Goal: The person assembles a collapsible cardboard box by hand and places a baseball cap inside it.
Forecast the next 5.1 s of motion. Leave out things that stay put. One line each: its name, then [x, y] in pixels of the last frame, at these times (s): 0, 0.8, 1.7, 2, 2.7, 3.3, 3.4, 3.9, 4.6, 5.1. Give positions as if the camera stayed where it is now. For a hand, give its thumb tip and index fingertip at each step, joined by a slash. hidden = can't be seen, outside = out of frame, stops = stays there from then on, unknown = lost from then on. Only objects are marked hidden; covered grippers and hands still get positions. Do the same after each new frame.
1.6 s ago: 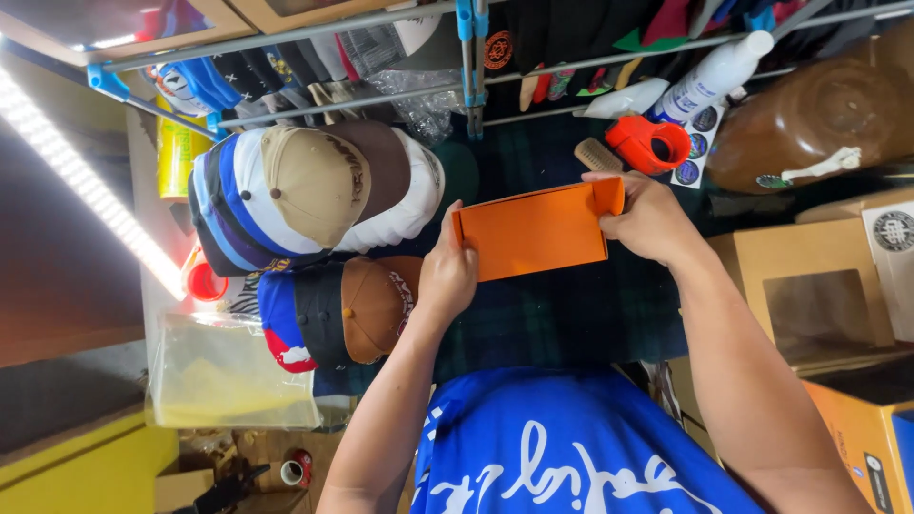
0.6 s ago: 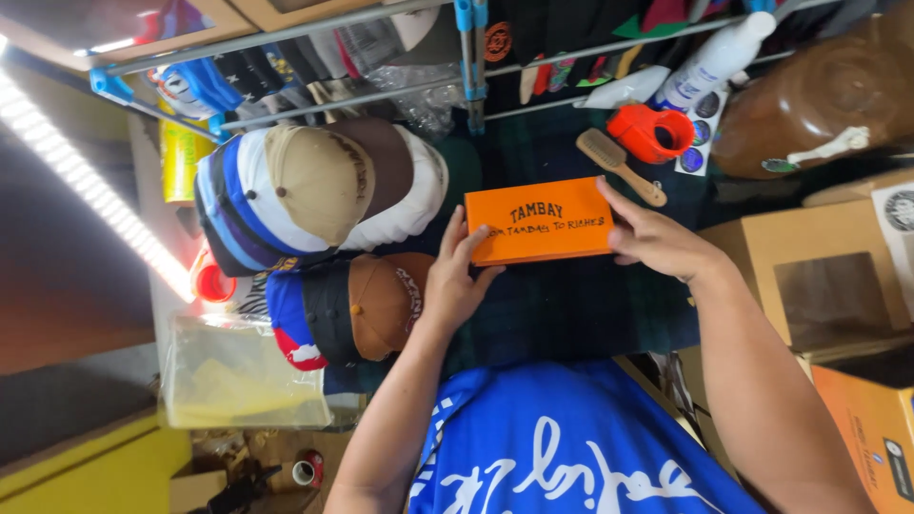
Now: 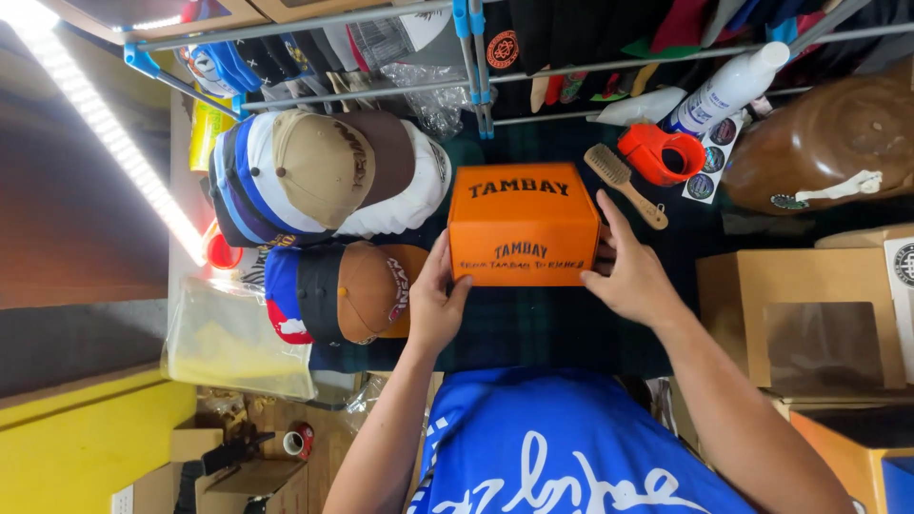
orange TAMBAY cardboard box: [523, 224] [519, 219] [548, 230] [538, 249] [516, 239] [534, 210] [536, 209] [518, 191] stops
tan baseball cap with brown brim: [340, 167] [340, 167] [340, 167] [340, 167] [340, 167] [340, 167] [340, 167] [343, 156] [463, 266] [531, 239]
left hand: [471, 276]/[445, 229] [475, 270]/[457, 251] [474, 281]/[471, 274] [471, 286]/[468, 304] [479, 313]/[472, 282] [502, 354]/[497, 310] [488, 351]/[482, 307] [372, 362]/[358, 337] [401, 281]/[404, 242] [483, 220]/[481, 206]
right hand: [576, 276]/[602, 195] [562, 258]/[574, 221] [593, 272]/[592, 264] [586, 275]/[582, 287] [589, 229]/[583, 204] [563, 130]/[624, 75] [543, 187]/[573, 153] [393, 153]/[422, 133] [490, 327]/[548, 282] [548, 314]/[581, 276]

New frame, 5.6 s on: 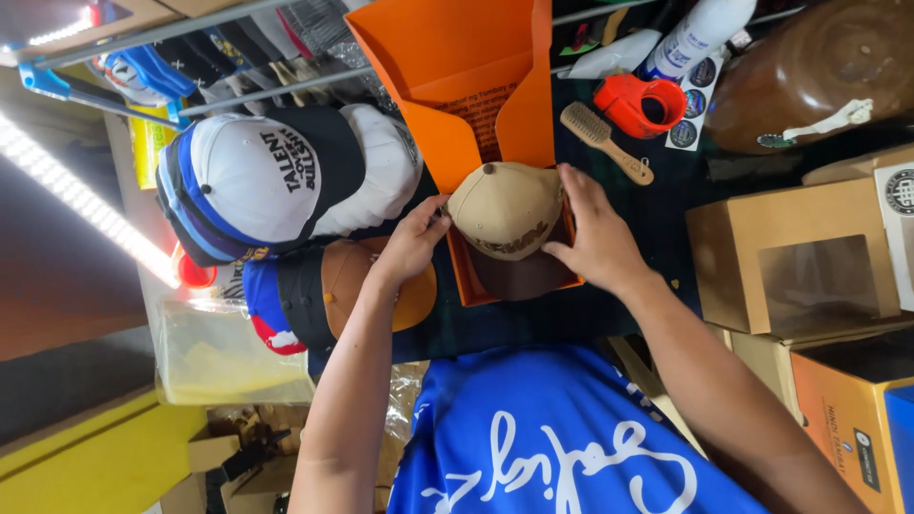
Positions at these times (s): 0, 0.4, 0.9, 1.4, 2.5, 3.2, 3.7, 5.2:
orange TAMBAY cardboard box: [497, 164] [497, 164] [497, 164] [497, 164] [497, 195] [511, 234] [518, 271] [516, 261]
tan baseball cap with brown brim: [510, 226] [506, 226] [498, 230] [506, 234] [510, 223] [501, 251] hidden hidden
left hand: [449, 216]/[454, 197] [456, 227]/[456, 196] [473, 250]/[460, 201] [505, 247]/[480, 192] [516, 259]/[526, 236] [450, 267]/[431, 194] [475, 297]/[466, 256] [473, 289]/[462, 277]
right hand: [548, 250]/[563, 168] [531, 258]/[544, 178] [517, 254]/[519, 187] [514, 241]/[514, 193] [563, 211]/[568, 187] [559, 212]/[557, 170] [570, 271]/[549, 226] [570, 274]/[582, 259]

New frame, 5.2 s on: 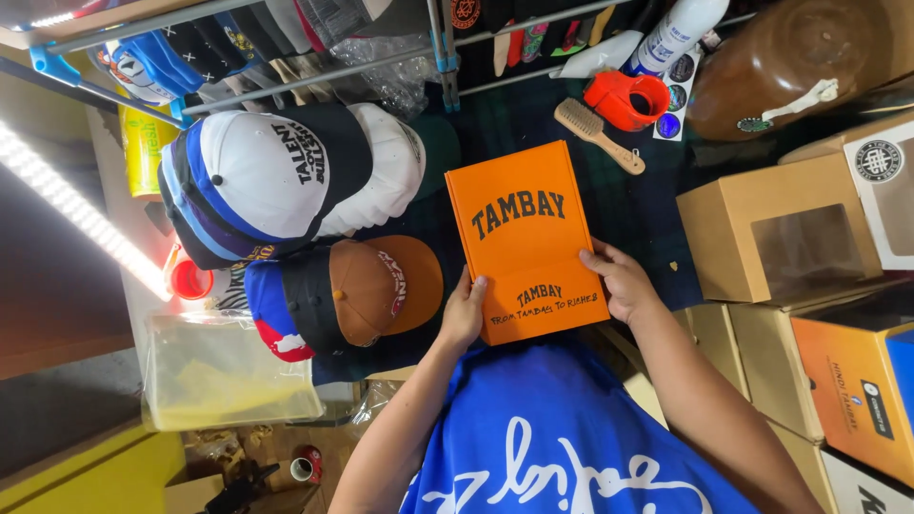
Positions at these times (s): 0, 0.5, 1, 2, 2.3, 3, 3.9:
orange TAMBAY cardboard box: [526, 243] [525, 238] [527, 235] [539, 152] [530, 159] [535, 224] [559, 223]
left hand: [487, 272]/[472, 267] [490, 295]/[473, 276] [493, 295]/[480, 281] [491, 171]/[461, 146] [488, 197]/[449, 153] [531, 298]/[476, 248] [524, 316]/[500, 245]
right hand: [577, 251]/[585, 240] [577, 244]/[583, 238] [579, 268]/[585, 248] [594, 124]/[591, 122] [592, 143]/[599, 119] [572, 303]/[587, 232] [591, 302]/[617, 242]

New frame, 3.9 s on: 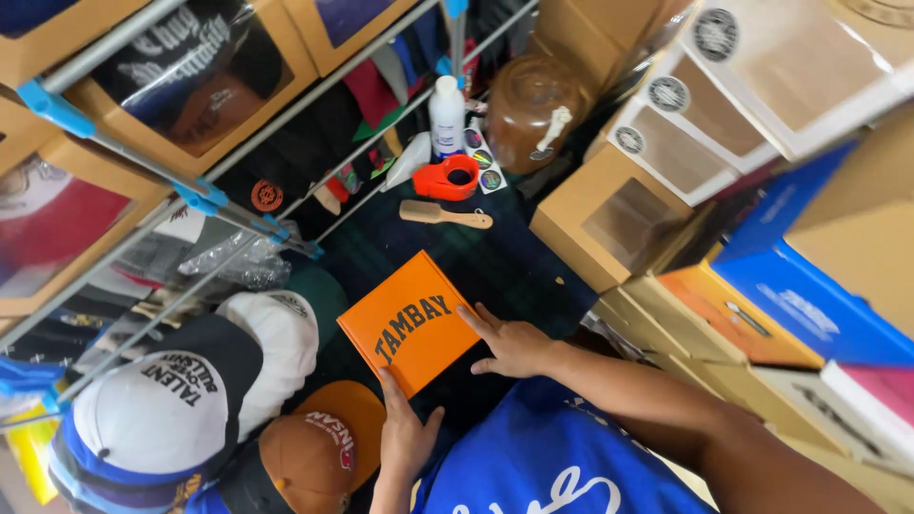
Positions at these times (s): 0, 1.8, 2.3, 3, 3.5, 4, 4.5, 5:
orange TAMBAY cardboard box: [410, 323] [491, 373] [721, 258] outside outside outside outside hidden
right hand: [477, 366]/[465, 306] [518, 429]/[532, 367] [814, 391]/[852, 376] outside outside outside outside outside

